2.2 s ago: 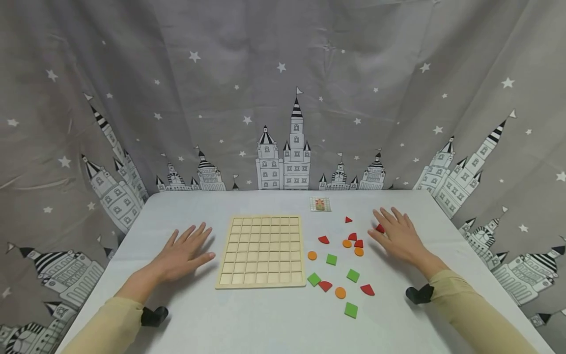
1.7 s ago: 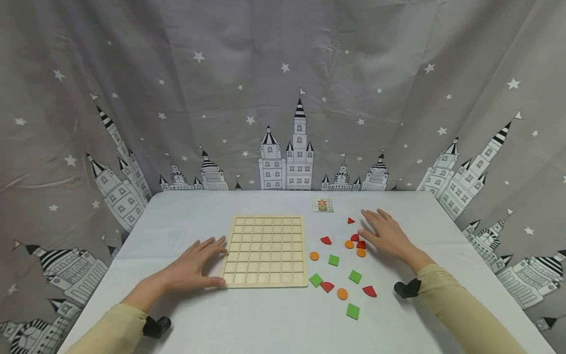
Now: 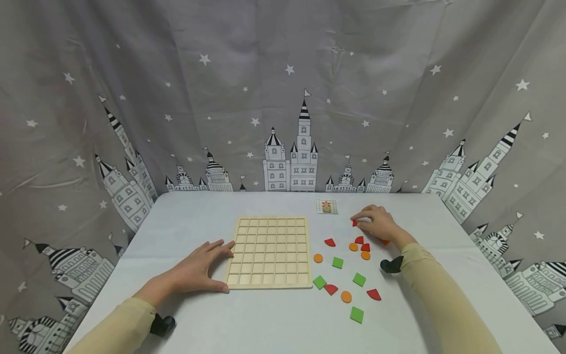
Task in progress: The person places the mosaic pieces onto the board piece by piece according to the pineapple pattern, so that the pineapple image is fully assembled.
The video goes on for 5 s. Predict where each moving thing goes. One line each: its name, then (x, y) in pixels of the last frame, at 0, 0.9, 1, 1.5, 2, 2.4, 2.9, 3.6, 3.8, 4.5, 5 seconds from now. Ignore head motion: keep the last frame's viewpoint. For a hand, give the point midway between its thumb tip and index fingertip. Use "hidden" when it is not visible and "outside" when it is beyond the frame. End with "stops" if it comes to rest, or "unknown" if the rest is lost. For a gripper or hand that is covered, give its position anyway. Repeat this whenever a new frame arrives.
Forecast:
red triangle tile: (355, 223) (357, 225) (356, 225) (356, 226) (356, 227) (356, 227) (355, 226) (350, 225) (334, 221) (278, 228) (272, 231)
right hand: (344, 222) (346, 225) (347, 225) (347, 227) (347, 226) (347, 227) (347, 227) (341, 225) (325, 221) (269, 227) (264, 229)

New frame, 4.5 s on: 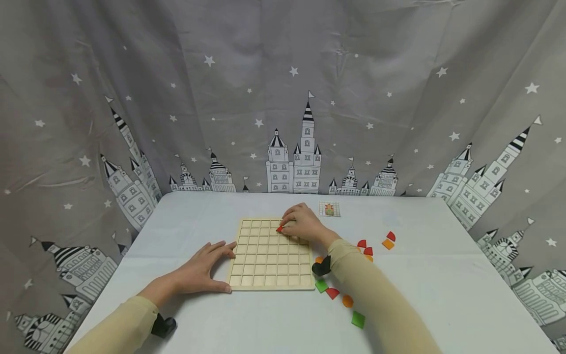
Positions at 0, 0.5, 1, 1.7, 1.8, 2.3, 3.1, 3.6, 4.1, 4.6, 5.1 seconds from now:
right hand: (271, 228) (266, 230) (264, 230) (264, 230) (264, 230) (284, 230) (358, 238) (376, 246) stops

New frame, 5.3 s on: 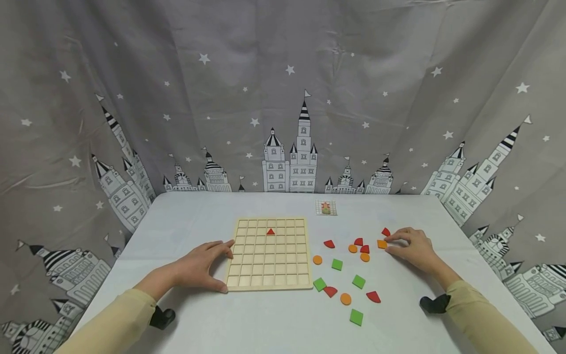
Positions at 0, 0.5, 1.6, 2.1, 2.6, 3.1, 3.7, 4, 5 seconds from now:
orange square tile: (382, 244) (382, 244) (336, 231) (287, 234) (275, 236) (271, 238) stops
right hand: (375, 244) (375, 245) (330, 232) (282, 234) (268, 235) (264, 238) (263, 239) (264, 238) (294, 221)

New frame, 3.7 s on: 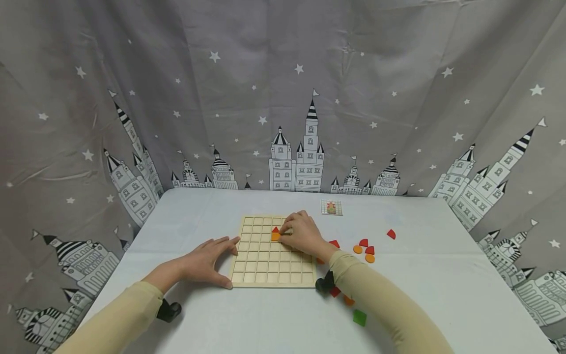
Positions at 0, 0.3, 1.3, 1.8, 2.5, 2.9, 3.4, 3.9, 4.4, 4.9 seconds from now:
right hand: (268, 237) (269, 236) (299, 220) (333, 226) (377, 234) stops

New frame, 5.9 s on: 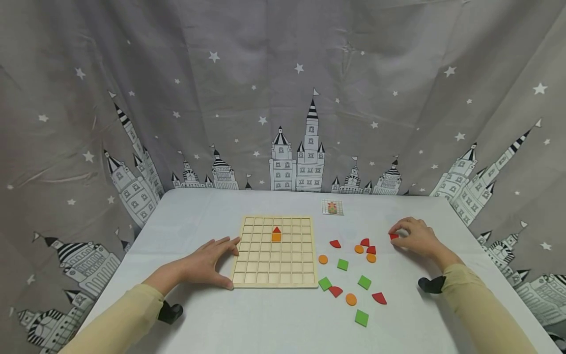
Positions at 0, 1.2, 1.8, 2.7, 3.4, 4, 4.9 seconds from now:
red quarter-circle tile: (394, 236) (392, 236) (391, 236) (373, 229) (302, 228) (289, 234) (285, 236)
right hand: (379, 238) (376, 238) (377, 238) (359, 231) (289, 230) (275, 236) (276, 230)

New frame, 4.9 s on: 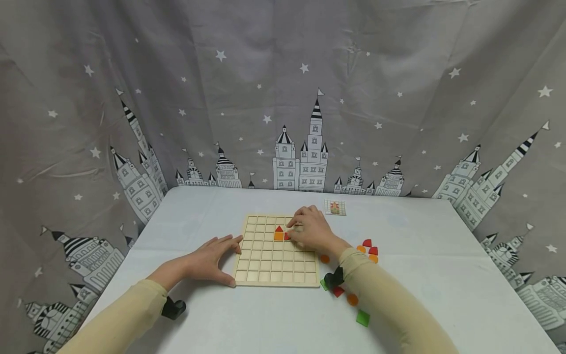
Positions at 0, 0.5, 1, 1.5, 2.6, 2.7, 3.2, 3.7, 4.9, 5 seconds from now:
right hand: (278, 230) (316, 214) (337, 226) (331, 243) stops

